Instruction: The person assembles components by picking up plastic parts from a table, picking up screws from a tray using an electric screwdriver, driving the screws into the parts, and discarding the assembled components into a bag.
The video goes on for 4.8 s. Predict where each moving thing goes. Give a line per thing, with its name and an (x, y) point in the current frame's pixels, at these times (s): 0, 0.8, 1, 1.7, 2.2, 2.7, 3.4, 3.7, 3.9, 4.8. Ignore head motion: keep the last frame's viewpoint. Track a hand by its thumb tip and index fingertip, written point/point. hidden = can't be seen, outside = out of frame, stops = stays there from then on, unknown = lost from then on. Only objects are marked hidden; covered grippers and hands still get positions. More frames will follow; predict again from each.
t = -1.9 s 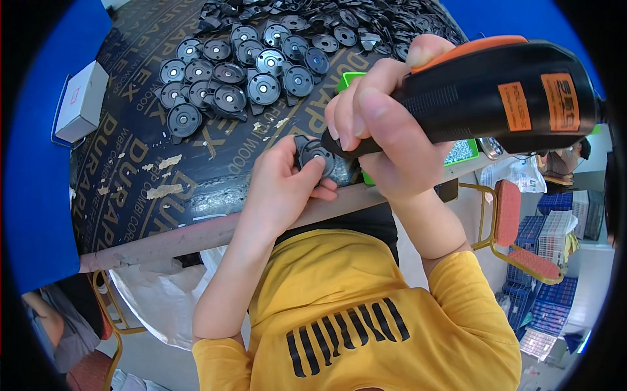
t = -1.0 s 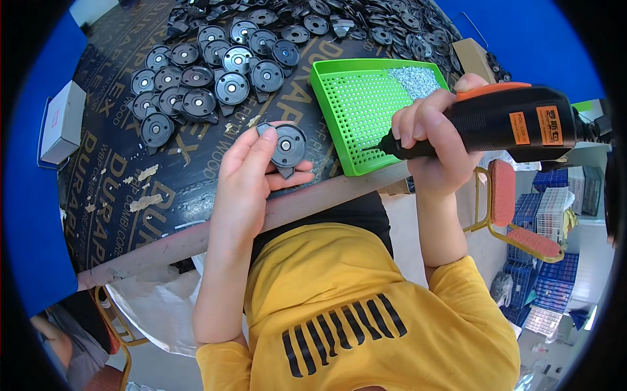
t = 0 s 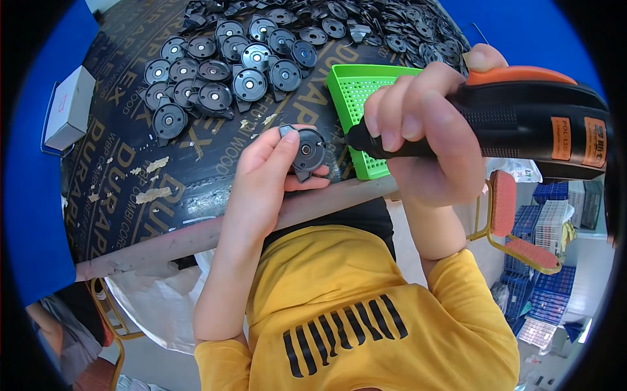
black and orange electric screwdriver: (495, 125) (487, 119) (482, 113) (476, 118) (509, 145) (500, 141) (520, 156) (493, 140) (484, 142) (462, 147)
left hand: (293, 128)/(314, 134) (292, 130)/(313, 135) (291, 130)/(312, 134) (289, 131)/(310, 137) (282, 123)/(307, 127) (280, 128)/(304, 126) (287, 128)/(309, 127) stops
right hand: (447, 110)/(478, 33) (418, 108)/(452, 38) (411, 103)/(447, 42) (384, 108)/(427, 57) (461, 129)/(493, 96) (453, 127)/(482, 98) (497, 143)/(522, 91) (430, 127)/(469, 60) (409, 126)/(447, 61) (374, 137)/(421, 59)

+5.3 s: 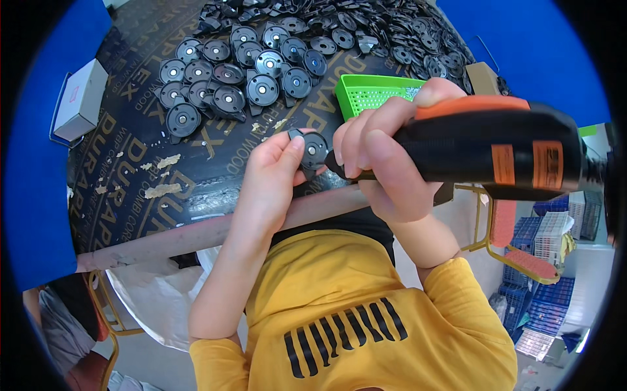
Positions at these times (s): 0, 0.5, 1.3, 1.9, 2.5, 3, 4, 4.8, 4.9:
black and orange electric screwdriver: (460, 147) (520, 186) (505, 169) (529, 162) (496, 130) (496, 133) (494, 96) (478, 93) (478, 95)
round black plastic part: (312, 151) (213, 280) hidden hidden hidden hidden hidden hidden hidden
round black plastic part: (182, 119) (182, 119) (183, 120) (186, 158) (316, 140) (315, 146) (322, 149) stops
left hand: (299, 136)/(317, 132) (208, 279)/(217, 269) (173, 122)/(163, 105) (174, 159)/(170, 141) (317, 136)/(319, 131) (318, 140)/(322, 132) (328, 147)/(327, 138) stops
right hand: (382, 142)/(440, 69) (492, 189)/(513, 147) (476, 194)/(490, 119) (510, 167)/(522, 118) (512, 160)/(455, 90) (515, 159)/(455, 94) (546, 134)/(426, 45) (457, 85)/(414, 62) (447, 89)/(411, 67)

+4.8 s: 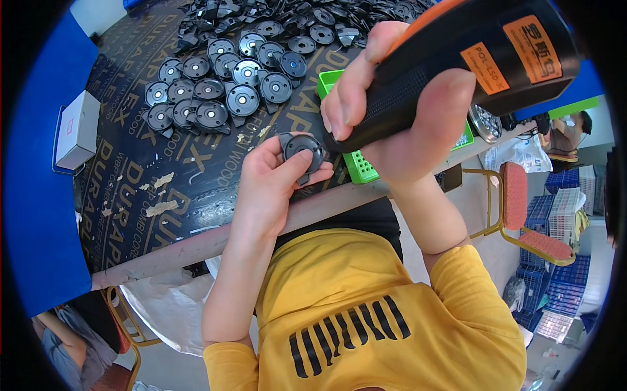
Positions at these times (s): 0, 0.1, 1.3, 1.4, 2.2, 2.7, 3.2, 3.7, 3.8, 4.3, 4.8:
black and orange electric screwdriver: (451, 73) (451, 77) (502, 113) (508, 110) (408, 41) (396, 46) (425, 45) (483, 109) (479, 108) (473, 107) (478, 86)
round black plastic part: (304, 153) (304, 153) (306, 151) (307, 151) (307, 153) (305, 155) (304, 155) (297, 141) stops
left hand: (310, 148)/(311, 142) (309, 149)/(311, 141) (311, 149)/(314, 136) (312, 150)/(314, 136) (314, 149)/(316, 139) (311, 153)/(315, 143) (308, 151)/(311, 139) (280, 131)/(300, 126) (273, 130)/(299, 126) (275, 132)/(298, 125) (279, 133)/(304, 127)
right hand: (421, 69)/(372, 51) (410, 76)/(370, 57) (562, 155)/(472, 50) (570, 159)/(477, 41) (397, 55)/(320, 21) (291, 79)/(311, 41) (423, 74)/(382, 11) (521, 125)/(445, 67) (514, 125)/(439, 69) (504, 120)/(434, 69) (564, 122)/(436, 15)

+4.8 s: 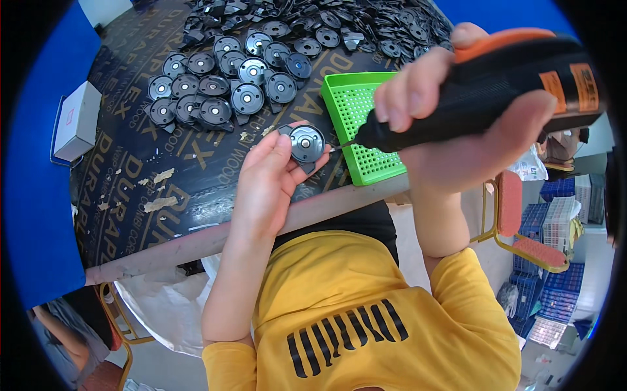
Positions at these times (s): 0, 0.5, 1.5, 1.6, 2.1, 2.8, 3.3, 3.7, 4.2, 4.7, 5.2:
black and orange electric screwdriver: (485, 96) (450, 73) (452, 86) (482, 96) (530, 146) (520, 140) (494, 118) (481, 107) (479, 100) (493, 94) (467, 91)
round black plastic part: (305, 144) (306, 144) (306, 143) (304, 148) (185, 287) hidden hidden hidden hidden hidden hidden
round black plastic part: (163, 111) (163, 111) (163, 111) (163, 111) (163, 111) (162, 117) (272, 139) (297, 149) (300, 153) (305, 156) (306, 158)
left hand: (284, 132)/(308, 128) (286, 132)/(308, 128) (287, 132)/(309, 128) (285, 139)/(305, 132) (178, 286)/(182, 279) (162, 118)/(150, 134) (263, 138)/(272, 127) (302, 148)/(306, 143) (307, 154)/(308, 146) (310, 155)/(312, 151) (311, 155)/(314, 148)
right hand: (562, 132)/(449, 27) (510, 94)/(395, 21) (501, 106)/(402, 32) (548, 127)/(460, 23) (533, 129)/(523, 97) (517, 124)/(510, 98) (457, 101)/(458, 78) (439, 94)/(442, 70) (438, 88)/(441, 64) (493, 71)/(462, 12) (426, 87)/(400, 36)

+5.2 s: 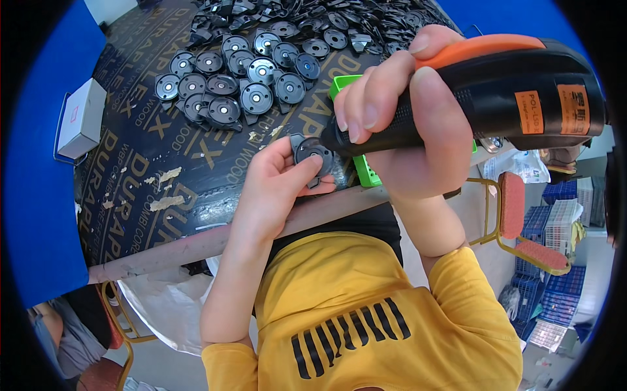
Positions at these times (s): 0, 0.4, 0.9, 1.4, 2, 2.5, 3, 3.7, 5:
black and orange electric screwdriver: (480, 98) (446, 72) (444, 70) (486, 103) (483, 102) (503, 99) (473, 77) (455, 73) (479, 100)
round black plastic part: (313, 159) (312, 158) (312, 158) (309, 145) (309, 148) (310, 149) (310, 150) (305, 151) (306, 145)
left hand: (319, 156)/(322, 149) (319, 157)/(319, 154) (317, 154)/(319, 151) (296, 138)/(310, 140) (290, 136)/(308, 141) (293, 137)/(313, 140) (294, 136)/(314, 141) (290, 138)/(310, 139) (283, 133)/(306, 136)
right hand: (440, 93)/(417, 42) (361, 73)/(356, 34) (361, 64)/(363, 37) (450, 93)/(454, 68) (447, 91)/(449, 68) (486, 78)/(472, 39) (433, 71)/(414, 28) (392, 76)/(384, 39) (447, 89)/(450, 65)

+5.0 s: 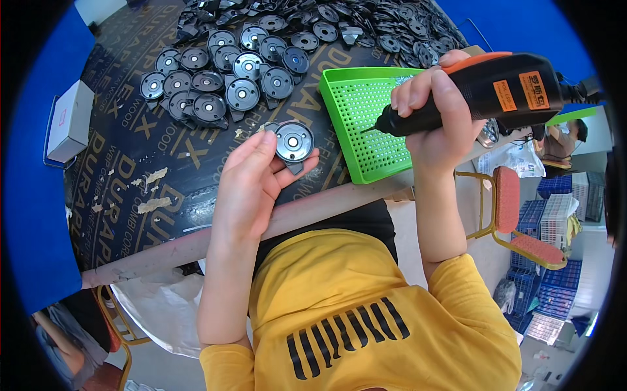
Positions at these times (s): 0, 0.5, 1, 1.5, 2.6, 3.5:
black and orange electric screwdriver: (475, 93) (507, 112) (457, 95) (441, 88) (495, 178) (498, 160)
round black plastic part: (293, 142) (295, 143) (294, 144) (293, 142) (195, 282) hidden
left hand: (269, 130)/(293, 132) (274, 131)/(300, 134) (275, 132)/(301, 133) (278, 134)/(301, 129) (184, 282)/(190, 266) (136, 86)/(132, 95)
right hand: (441, 81)/(445, 56) (510, 97)/(497, 48) (400, 88)/(385, 32) (337, 97)/(354, 58) (461, 211)/(477, 141) (440, 168)/(468, 130)

